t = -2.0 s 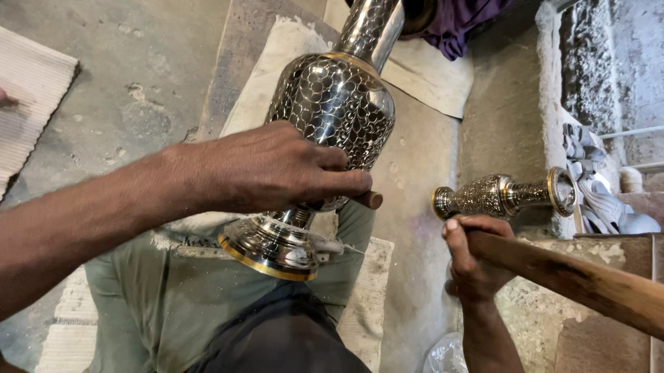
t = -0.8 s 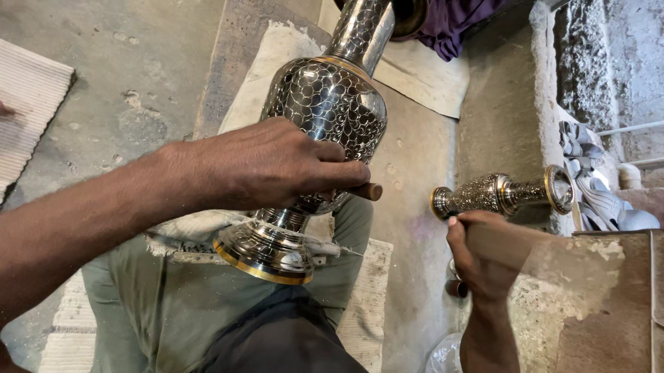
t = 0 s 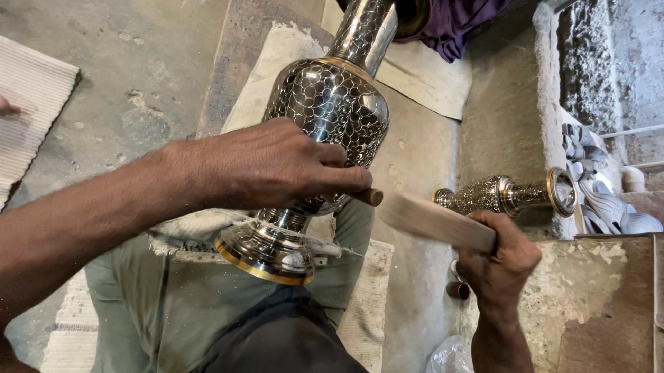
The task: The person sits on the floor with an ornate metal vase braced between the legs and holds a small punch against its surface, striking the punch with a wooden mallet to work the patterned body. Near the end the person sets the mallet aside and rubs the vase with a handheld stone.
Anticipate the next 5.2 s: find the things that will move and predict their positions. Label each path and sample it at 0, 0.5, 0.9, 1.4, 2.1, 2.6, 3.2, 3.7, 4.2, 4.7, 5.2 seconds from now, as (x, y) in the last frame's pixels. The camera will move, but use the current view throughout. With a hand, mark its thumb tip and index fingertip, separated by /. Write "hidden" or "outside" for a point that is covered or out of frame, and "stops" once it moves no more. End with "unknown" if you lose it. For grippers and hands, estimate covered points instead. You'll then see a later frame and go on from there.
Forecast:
wooden stick mallet: (438, 223) (500, 242) (452, 238) (533, 132) (386, 147) (444, 152) (392, 143) (399, 109) (408, 108) (487, 84) (494, 101)
small metal punch: (358, 193) (348, 193) (332, 137) (340, 152) (321, 158) (331, 159) (319, 152) (331, 139) (329, 143) (331, 148) (329, 152)
left hand: (333, 179)/(370, 179) (327, 183)/(359, 181) (312, 146)/(356, 143) (310, 154)/(356, 139) (303, 159)/(333, 147) (301, 166)/(334, 150) (312, 164)/(331, 136) (321, 164)/(342, 126) (294, 153)/(337, 128) (318, 167)/(345, 134) (305, 157)/(339, 130)
right hand: (456, 227)/(468, 216) (466, 222)/(474, 230) (462, 212)/(488, 207) (443, 203)/(456, 196) (433, 180)/(441, 160) (431, 182)/(451, 152) (448, 179)/(455, 145) (445, 160)/(459, 143) (448, 161)/(454, 156) (436, 158)/(450, 148) (435, 161)/(450, 152)

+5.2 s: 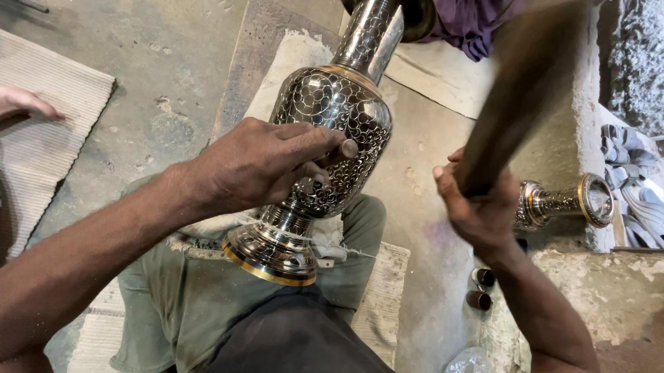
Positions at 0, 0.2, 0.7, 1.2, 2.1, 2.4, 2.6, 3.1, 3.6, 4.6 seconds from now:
wooden stick mallet: (510, 104) (460, 133) (399, 156) (422, 164) (507, 69) (468, 76) (468, 54) (367, 111) (412, 64) (532, 177)
small metal punch: (335, 156) (335, 158) (330, 165) (336, 166) (313, 145) (316, 141) (317, 140) (316, 144) (319, 145) (326, 188)
left hand: (312, 161)/(345, 135) (309, 160)/(347, 143) (310, 164)/(350, 145) (302, 158)/(350, 147) (309, 162)/(318, 123) (311, 160)/(325, 119) (313, 161)/(323, 120) (317, 159)/(325, 121) (309, 163)/(324, 130) (303, 180)/(336, 169)
right hand: (447, 165)/(463, 156) (447, 172)/(462, 157) (463, 180)/(469, 152) (469, 187)/(475, 155) (445, 151)/(462, 146) (445, 140)/(462, 132) (445, 135)/(465, 129) (452, 133)/(461, 132) (448, 140)/(456, 116) (469, 212)/(484, 206)

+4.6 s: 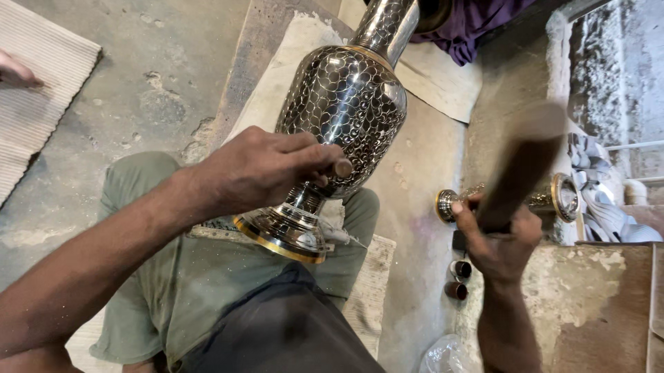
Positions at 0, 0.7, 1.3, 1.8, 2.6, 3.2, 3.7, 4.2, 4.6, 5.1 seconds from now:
wooden stick mallet: (519, 171) (606, 247) (447, 205) (520, 196) (474, 223) (477, 279) (468, 232) (500, 67) (425, 54) (432, 68)
small metal punch: (331, 171) (352, 179) (352, 180) (358, 183) (353, 193) (332, 208) (265, 71) (328, 103) (331, 108) (324, 108)
left hand: (308, 163)/(343, 152) (333, 179)/(363, 161) (336, 181)/(366, 162) (336, 185)/(370, 169) (323, 186)/(363, 178) (309, 200)/(333, 189) (297, 102)/(296, 55) (322, 133)/(337, 84) (322, 131)/(345, 78) (314, 131)/(336, 80)
right hand: (459, 203)/(473, 197) (492, 199)/(506, 197) (486, 200)/(496, 195) (488, 203)/(501, 197) (483, 219)/(503, 203) (475, 208)/(487, 197) (455, 199)/(485, 181) (430, 164)/(440, 152) (432, 137)/(450, 130) (436, 134)/(453, 125)

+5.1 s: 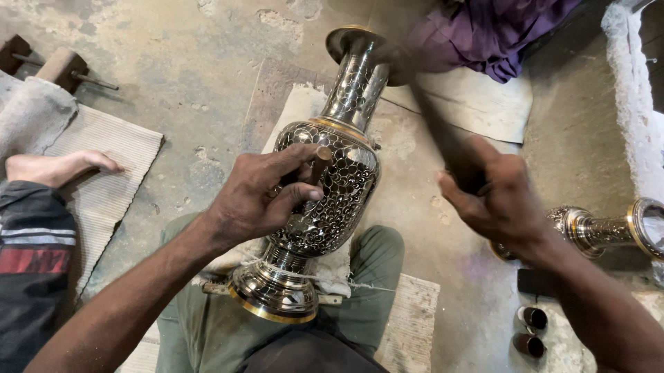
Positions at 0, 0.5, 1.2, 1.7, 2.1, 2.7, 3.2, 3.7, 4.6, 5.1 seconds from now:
wooden stick mallet: (431, 112) (372, 150) (384, 141) (398, 139) (375, 164) (446, 118) (446, 130) (442, 123) (497, 124) (465, 187)
small metal punch: (317, 169) (317, 176) (322, 177) (321, 179) (319, 181) (331, 170) (330, 176) (330, 178) (337, 183) (340, 183)
left hand: (312, 190)/(324, 144) (319, 194)/(330, 148) (320, 199)/(332, 159) (319, 201)/(335, 161) (316, 198)/(331, 163) (330, 198)/(345, 154) (326, 197)/(339, 156) (326, 202)/(341, 158) (328, 203)/(348, 168) (331, 200)/(353, 174)
right hand: (445, 176)/(464, 164) (447, 182)/(458, 179) (452, 188)/(457, 176) (458, 193)/(462, 171) (458, 195)/(463, 181) (464, 196)/(480, 172) (457, 189)/(474, 175) (448, 201)/(468, 189) (442, 203)/(460, 178) (449, 213)/(464, 187)

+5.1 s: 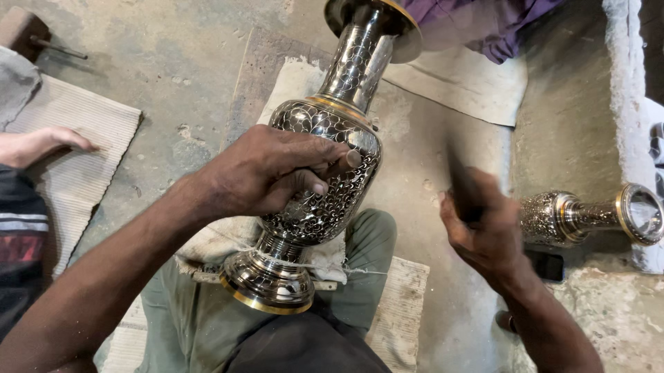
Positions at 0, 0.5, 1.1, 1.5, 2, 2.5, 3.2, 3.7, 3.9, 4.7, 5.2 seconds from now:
wooden stick mallet: (462, 171) (569, 154) (463, 169) (419, 173) (490, 175) (454, 187) (582, 168) (469, 188) (469, 186) (488, 179) (468, 132)
small metal punch: (337, 167) (325, 172) (345, 175) (340, 177) (358, 181) (356, 181) (361, 173) (363, 177) (363, 177) (357, 179) (324, 130)
left hand: (327, 185)/(350, 157) (312, 183)/(340, 154) (321, 179)/(350, 162) (321, 184)/(350, 168) (319, 178)/(366, 168) (322, 190)/(380, 164) (327, 190)/(364, 163) (319, 189)/(364, 164) (321, 189)/(373, 161) (314, 187)/(363, 172) (330, 159)/(326, 110)
right hand: (445, 198)/(461, 171) (461, 208)/(472, 193) (464, 197)/(479, 179) (462, 193)/(466, 176) (471, 194)/(488, 179) (494, 201)/(503, 182) (497, 207)/(508, 198) (507, 197)/(517, 193) (507, 192)/(517, 188) (507, 198)/(521, 178) (479, 205)/(498, 154)

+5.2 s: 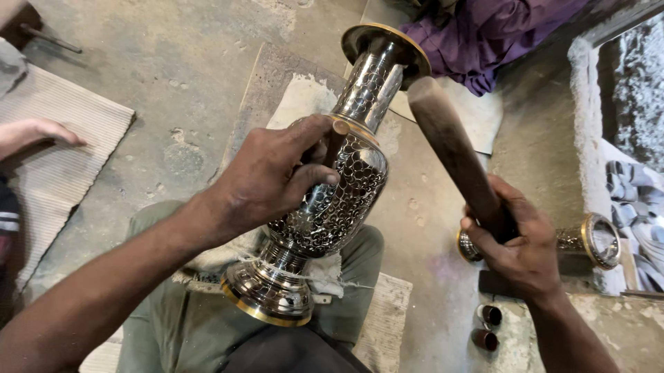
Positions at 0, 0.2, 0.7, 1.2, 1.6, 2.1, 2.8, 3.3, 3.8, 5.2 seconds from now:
wooden stick mallet: (460, 157) (450, 128) (440, 129) (425, 131) (512, 90) (439, 142) (466, 118) (419, 143) (432, 150) (477, 141)
small metal punch: (333, 146) (331, 144) (330, 144) (327, 142) (328, 142) (332, 144) (331, 148) (328, 151) (321, 166) (329, 171)
left hand: (336, 174)/(337, 127) (335, 170)/(340, 126) (326, 169)/(336, 122) (324, 168)/(333, 117) (323, 169)/(332, 120) (325, 169)/(339, 129) (321, 170)/(338, 135) (324, 176)/(326, 147) (317, 188)/(328, 144) (299, 182)/(333, 146)
right hand: (467, 226)/(485, 180) (477, 209)/(493, 157) (498, 174)/(504, 125) (490, 172)/(490, 131) (498, 170)/(522, 120) (497, 182)/(491, 141) (483, 182)/(496, 138) (498, 183)/(482, 144) (486, 181)/(489, 151) (486, 193)/(508, 156)

